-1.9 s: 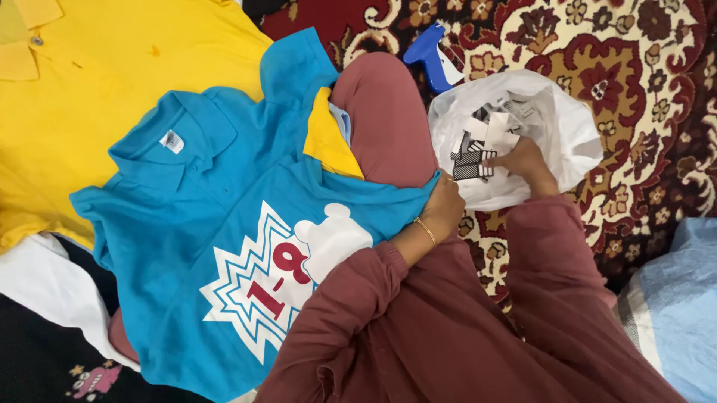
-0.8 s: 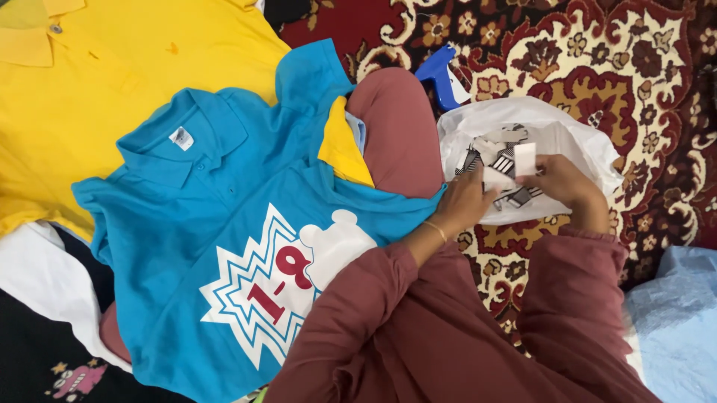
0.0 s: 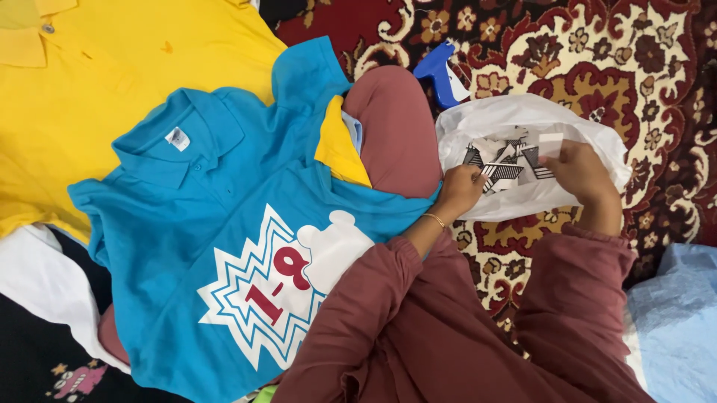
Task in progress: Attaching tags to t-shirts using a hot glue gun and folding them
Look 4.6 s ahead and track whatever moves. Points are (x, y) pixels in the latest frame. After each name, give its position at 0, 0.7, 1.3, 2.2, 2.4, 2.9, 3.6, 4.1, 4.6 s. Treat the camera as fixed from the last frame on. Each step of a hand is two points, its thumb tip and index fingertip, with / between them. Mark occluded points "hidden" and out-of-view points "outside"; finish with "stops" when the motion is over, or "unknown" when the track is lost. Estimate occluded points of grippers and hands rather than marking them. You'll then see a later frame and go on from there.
blue tagging gun: (440, 73) (440, 73) (440, 73) (519, 41) (339, 174) (259, 208) (303, 175) (287, 196) (273, 212)
black-and-white striped tag: (500, 171) (473, 160) (454, 174) (244, 175) (218, 202) (193, 225) (235, 245) (229, 240) (230, 238)
striped tag with white back: (549, 147) (518, 166) hidden hidden hidden hidden hidden hidden hidden
left hand: (484, 178)/(478, 183) (484, 185)/(479, 192) (457, 187)/(453, 187) (249, 182)/(234, 165) (231, 209)/(215, 201) (198, 235)/(187, 227) (223, 236)/(217, 231) (201, 226)/(218, 211) (210, 218)/(220, 215)
right hand: (543, 160)/(546, 170) (532, 167)/(533, 161) (492, 113)/(489, 115) (540, 77)/(517, 45) (369, 186)/(321, 170) (282, 227)/(243, 214) (313, 172)/(291, 168) (294, 211)/(272, 200) (283, 227)/(257, 216)

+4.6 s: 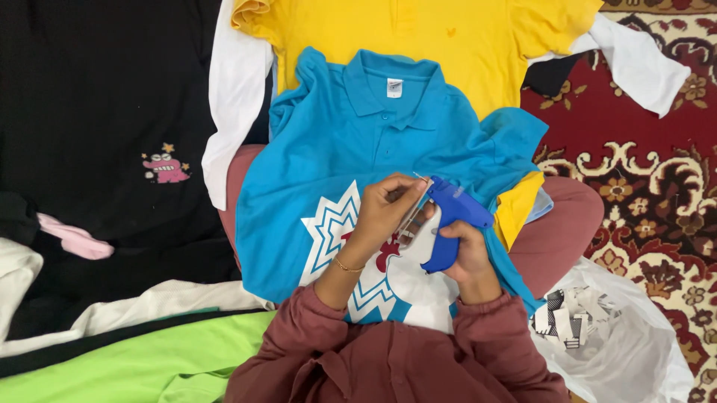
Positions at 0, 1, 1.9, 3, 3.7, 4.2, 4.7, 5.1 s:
blue polo shirt with bear print: (361, 179) (361, 179) (387, 182) stops
blue tagging gun: (451, 217) (447, 138) (440, 125) (424, 105) (423, 108) (426, 104) stops
black-and-white striped tag: (414, 206) (432, 121) (423, 110) (405, 98) stops
left hand: (422, 184)/(422, 187) (386, 104)/(386, 108) (399, 89)/(393, 85) (397, 93)/(394, 86) (393, 95)/(393, 87) (395, 97)/(394, 85) (389, 90)/(392, 86) (389, 86)/(385, 82)
right hand: (445, 232)/(431, 209) (443, 131)/(440, 130) (433, 119)/(428, 119) (420, 97)/(411, 99) (419, 104)/(414, 107) (422, 96)/(413, 100) stops

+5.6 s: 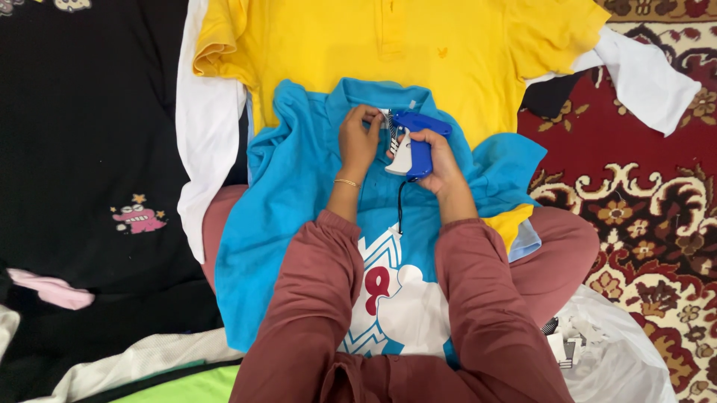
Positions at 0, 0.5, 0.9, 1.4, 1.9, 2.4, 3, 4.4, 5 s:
left hand: (380, 119)/(378, 116) (379, 111)/(378, 110) (379, 111)/(377, 111) (380, 111)/(380, 111) (365, 102)/(380, 111) (373, 110)/(376, 115) (377, 113)/(375, 114) (385, 125)/(388, 117) (379, 115)/(382, 119)
right hand: (412, 131)/(400, 134) (416, 130)/(403, 133) (417, 131)/(404, 133) (414, 132)/(400, 133) (405, 135)/(396, 133) (398, 141)/(403, 128) (397, 139)/(404, 126) (412, 134)/(399, 134) (400, 135)/(393, 136)

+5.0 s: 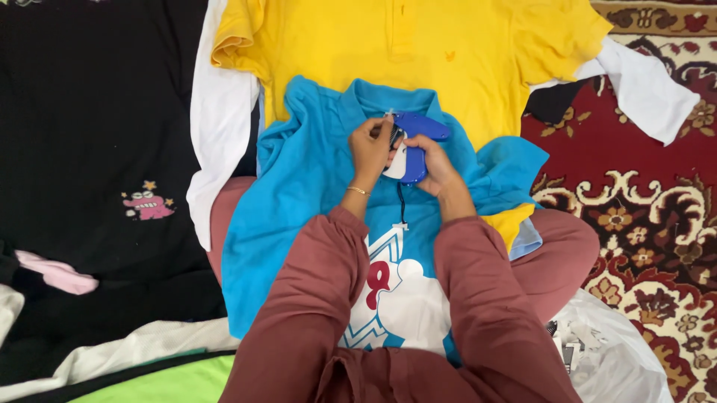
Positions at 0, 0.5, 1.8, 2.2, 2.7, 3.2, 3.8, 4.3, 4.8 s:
blue polo shirt with bear print: (388, 210) (387, 208) (384, 212) (390, 214) (391, 203) (392, 194) (395, 192) (374, 186) (416, 75)
blue tagging gun: (414, 141) (432, 141) (603, 240) stops
left hand: (386, 119)/(389, 123) (382, 118)/(384, 120) (325, 112)/(323, 86) (325, 103)/(303, 72) (320, 99)/(307, 99) (320, 100)/(309, 96) (306, 112)/(301, 98) (228, 21)/(226, 6) outside
right hand: (407, 138)/(401, 140) (422, 135)/(419, 138) (585, 252)/(604, 249) (576, 163)/(587, 149) (463, 159)/(473, 141) (485, 172)/(487, 149) (516, 144)/(524, 137) (581, 106)/(582, 101) outside

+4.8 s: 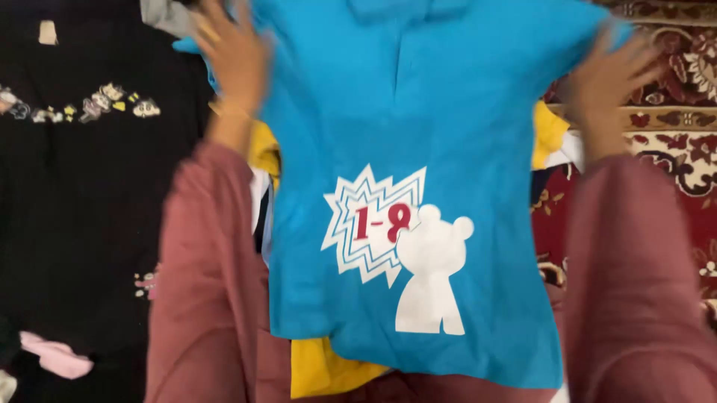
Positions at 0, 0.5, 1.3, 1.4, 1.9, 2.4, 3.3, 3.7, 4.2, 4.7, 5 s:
blue polo shirt with bear print: (403, 174) (396, 175) (394, 205) (396, 213) (410, 230) (399, 244) (409, 216) (413, 214) (406, 213) (409, 237) (415, 251)
left hand: (271, 31)/outside (308, 252)/(285, 232) (257, 302)/(253, 295) (264, 315)/(251, 293) (268, 366)/(271, 332) (269, 393)/(277, 353) (293, 138)/(258, 123) (286, 108)/(258, 88) (313, 267)/(291, 239) (271, 327)/(271, 310) (270, 347)/(272, 330)
right hand: (581, 61)/(617, 17) (488, 257)/(488, 241) (568, 308)/(578, 316) (575, 308)/(584, 315) (636, 335)/(650, 339) (579, 368)/(592, 369) (526, 289)/(544, 289) (524, 296)/(542, 295) (544, 303)/(547, 297) (607, 320)/(611, 312) (619, 359)/(622, 348)

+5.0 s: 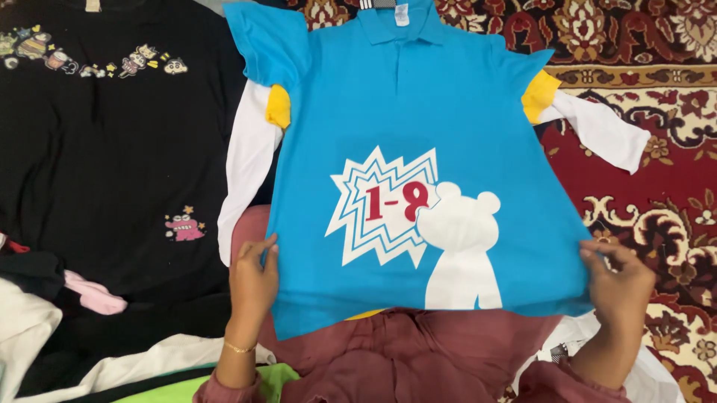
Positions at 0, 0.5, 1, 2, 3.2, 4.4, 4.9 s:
blue polo shirt with bear print: (406, 168) (403, 169) (410, 161) (396, 150) (357, 158) stops
black t-shirt with cartoon print: (112, 146) (112, 146) (112, 146) (112, 146) (40, 169) outside (127, 160)
left hand: (275, 249)/(275, 236) (287, 312)/(289, 263) (325, 131)/(316, 101) (318, 157)/(305, 127) (190, 242)/(163, 226) (111, 247)/(119, 244) (12, 185)/outside
right hand: (586, 254)/(588, 244) (549, 267)/(564, 255) (521, 87)/(530, 91) (467, 126)/(483, 109) (238, 189)/(239, 180) (110, 163)/(120, 176) (249, 114)/(238, 114)

